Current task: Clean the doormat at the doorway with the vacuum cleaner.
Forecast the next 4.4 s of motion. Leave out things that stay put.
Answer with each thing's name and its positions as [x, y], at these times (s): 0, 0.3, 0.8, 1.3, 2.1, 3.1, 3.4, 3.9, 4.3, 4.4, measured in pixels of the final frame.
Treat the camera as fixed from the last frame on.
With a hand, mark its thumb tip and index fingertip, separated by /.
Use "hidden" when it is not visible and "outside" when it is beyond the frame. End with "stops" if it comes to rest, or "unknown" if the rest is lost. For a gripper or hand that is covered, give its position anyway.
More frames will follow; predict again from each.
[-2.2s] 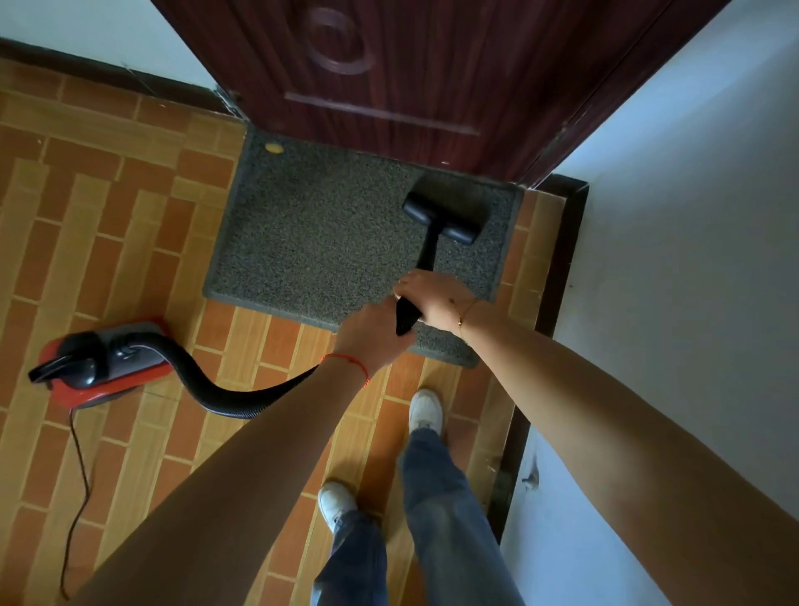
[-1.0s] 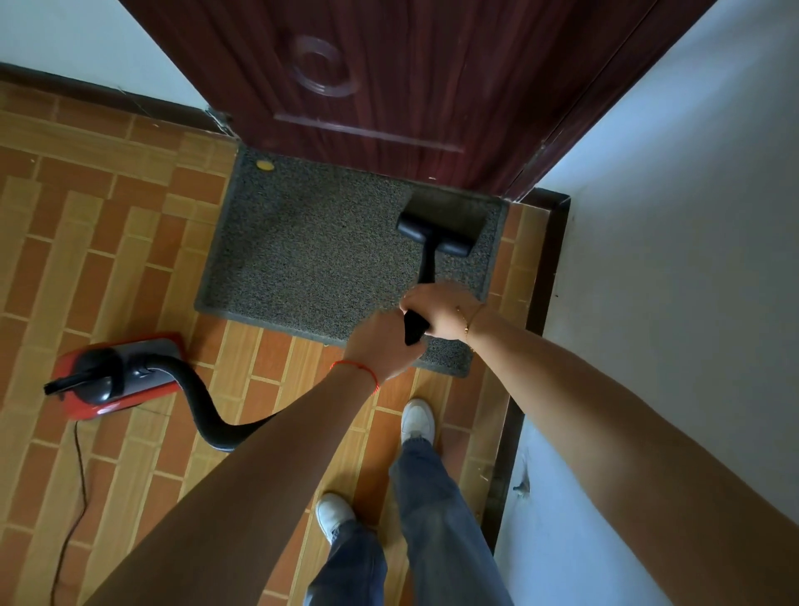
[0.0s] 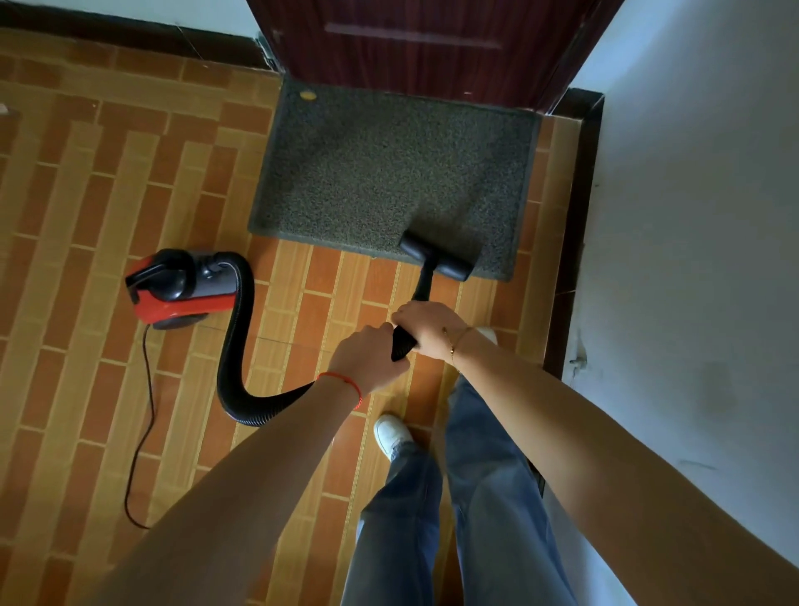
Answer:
black vacuum hose with wand and floor nozzle: [403, 340] [412, 343] [456, 270] [504, 162] [519, 127] [433, 292] [409, 330] [405, 334] [434, 267] [441, 246]
left hand: [402, 352]/[388, 342] [410, 353]/[395, 344] [459, 275]/[441, 271] [510, 162]/[494, 160] [526, 126]/[508, 124] [434, 300]/[418, 297] [410, 339]/[394, 336] [406, 344]/[389, 340] [436, 274]/[419, 272] [445, 252]/[427, 251]
right hand: [404, 332]/[402, 334] [414, 330]/[410, 331] [457, 263]/[449, 264] [505, 156]/[493, 157] [522, 124]/[511, 123] [435, 281]/[426, 282] [412, 317]/[404, 318] [410, 320]/[395, 318] [441, 253]/[423, 253] [450, 233]/[429, 233]

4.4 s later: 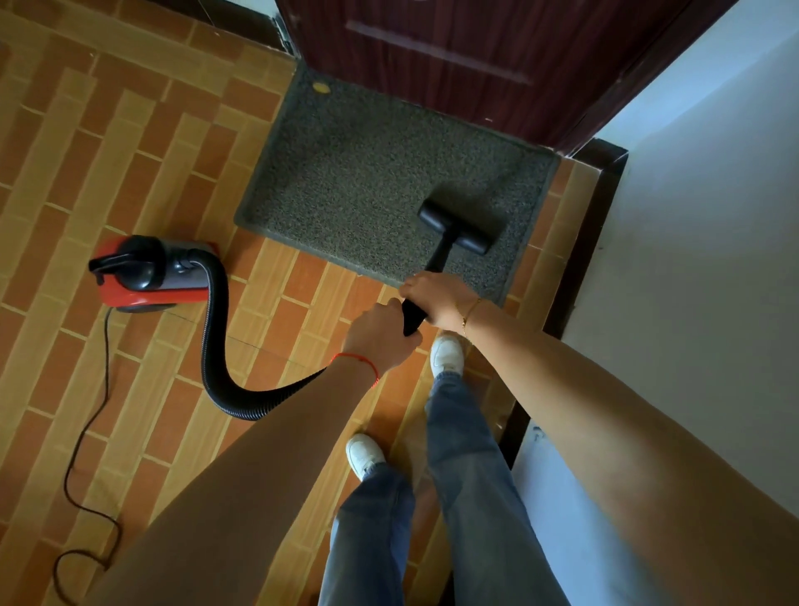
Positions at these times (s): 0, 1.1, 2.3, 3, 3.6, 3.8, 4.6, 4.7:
black vacuum hose with wand and floor nozzle: [413, 315] [474, 171] [272, 367] [339, 268] [387, 133] [390, 112] [276, 191] [253, 212]
left hand: [413, 327]/[396, 320] [477, 177]/[465, 174] [267, 382]/[255, 380] [339, 277]/[323, 276] [387, 132]/[376, 136] [390, 109]/[379, 112] [270, 192]/[257, 195] [248, 215]/[234, 216]
right hand: [426, 301]/[405, 295] [483, 163]/[466, 163] [290, 351]/[273, 352] [353, 254]/[332, 254] [395, 126]/[379, 127] [399, 107]/[381, 107] [290, 180]/[273, 179] [270, 200]/[253, 200]

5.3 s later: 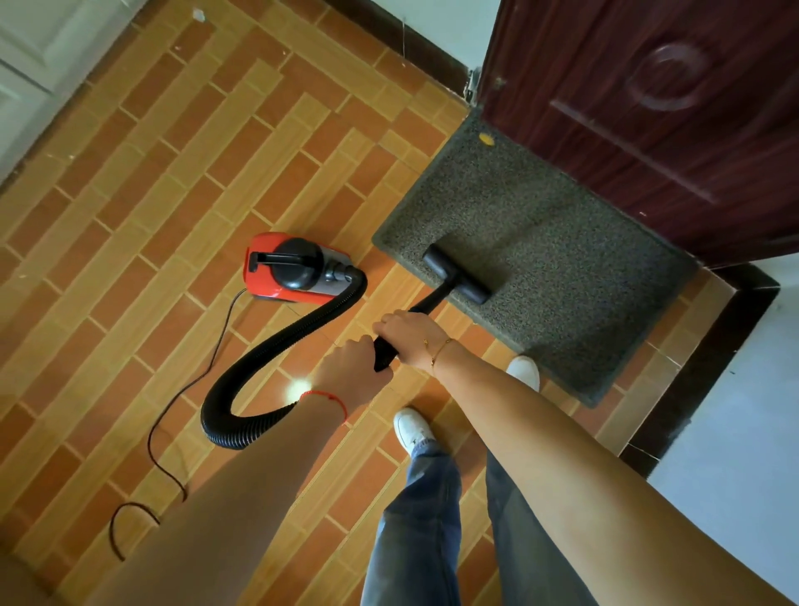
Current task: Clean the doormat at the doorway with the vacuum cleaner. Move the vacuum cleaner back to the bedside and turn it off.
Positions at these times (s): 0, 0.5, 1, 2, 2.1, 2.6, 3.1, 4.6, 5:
black vacuum hose with wand and floor nozzle: [385, 351] [401, 331] [467, 224] [448, 177] [434, 192] [355, 276] [303, 267] [269, 144] [262, 121]
left hand: [383, 362]/[370, 360] [401, 339]/[386, 336] [469, 228]/[459, 228] [449, 178]/[442, 178] [433, 193]/[425, 194] [340, 285]/[332, 274] [259, 267]/[255, 241] [203, 211]/[197, 213] [223, 227]/[222, 221]
right hand: [399, 339]/[383, 335] [414, 318]/[395, 313] [473, 215]/[458, 214] [455, 172]/[441, 174] [443, 187]/[427, 189] [375, 265]/[364, 267] [348, 279]/[350, 276] [309, 220]/[318, 210] [294, 217]/[319, 213]

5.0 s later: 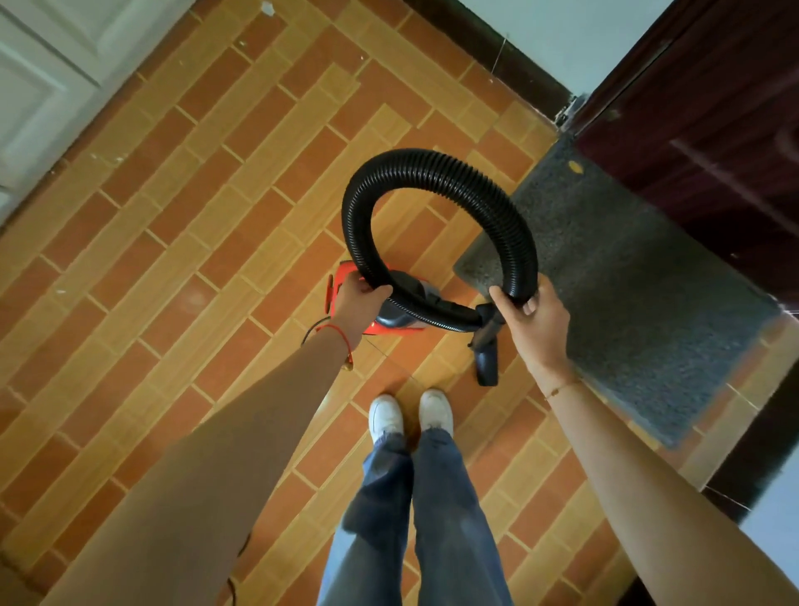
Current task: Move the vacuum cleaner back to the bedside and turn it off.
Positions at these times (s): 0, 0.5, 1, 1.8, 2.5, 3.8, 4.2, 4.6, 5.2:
red and black canister vacuum cleaner: [387, 302] [387, 302] [387, 302] [387, 302] [387, 302] [373, 316] [325, 341] [230, 430] outside
black vacuum hose with wand and floor nozzle: [456, 179] [455, 125] [451, 98] [459, 138] [453, 155] [372, 31] outside hidden hidden
left hand: [387, 290]/[376, 279] [416, 293]/[399, 258] [419, 283]/[417, 256] [356, 319]/[342, 288] [350, 320]/[341, 291] [376, 317]/[374, 301] [309, 355]/[317, 317] [188, 466]/[184, 435] outside
right hand: [491, 292]/[511, 286] [444, 313]/[497, 263] [438, 287]/[511, 250] [446, 268]/[484, 238] [442, 264]/[477, 233] [423, 246]/[451, 200] [353, 234]/[377, 142] outside unknown

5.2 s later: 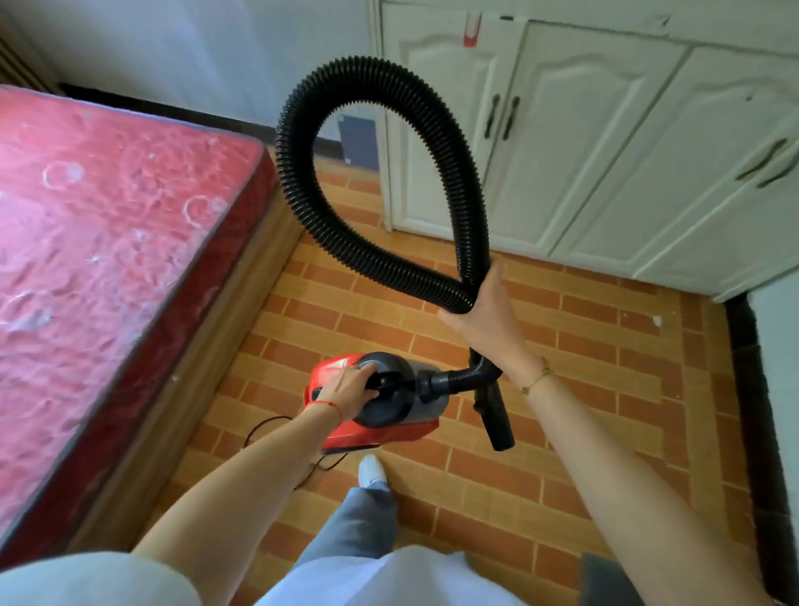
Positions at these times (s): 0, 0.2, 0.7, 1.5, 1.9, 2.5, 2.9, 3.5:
red and black canister vacuum cleaner: [377, 397] [328, 367] [242, 335] [237, 337] [250, 347] [254, 350] [249, 342] [249, 342]
black vacuum hose with wand and floor nozzle: [387, 85] [232, 44] outside [43, 201] [77, 238] [94, 258] [97, 262] [107, 253]
left hand: [374, 389]/[370, 377] [317, 355]/[312, 341] [214, 309]/[205, 304] [209, 312]/[206, 312] [225, 326]/[219, 324] [229, 330]/[223, 326] [222, 323]/[209, 322] [185, 327]/[167, 327]
right hand: [437, 303]/[468, 268] [345, 258]/[365, 216] [186, 194]/[183, 159] [170, 245]/[158, 222] [186, 269]/[177, 250] [191, 285]/[179, 263] stops

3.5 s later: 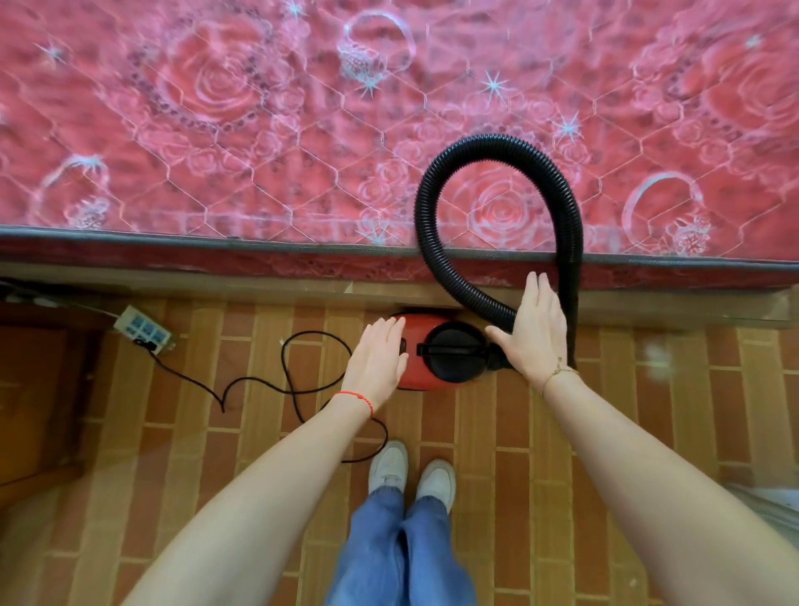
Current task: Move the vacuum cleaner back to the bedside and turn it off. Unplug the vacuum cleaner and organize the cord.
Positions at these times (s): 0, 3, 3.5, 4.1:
black power cord with plug: [290, 391] [263, 381] [252, 373] [276, 408]
left hand: [407, 345]/[399, 309] [143, 379]/[143, 380] [98, 340]/[126, 340] [108, 392]/[113, 412]
right hand: [486, 327]/[537, 273] [103, 334]/[113, 338] [87, 325]/[97, 335] [110, 360]/[136, 369]

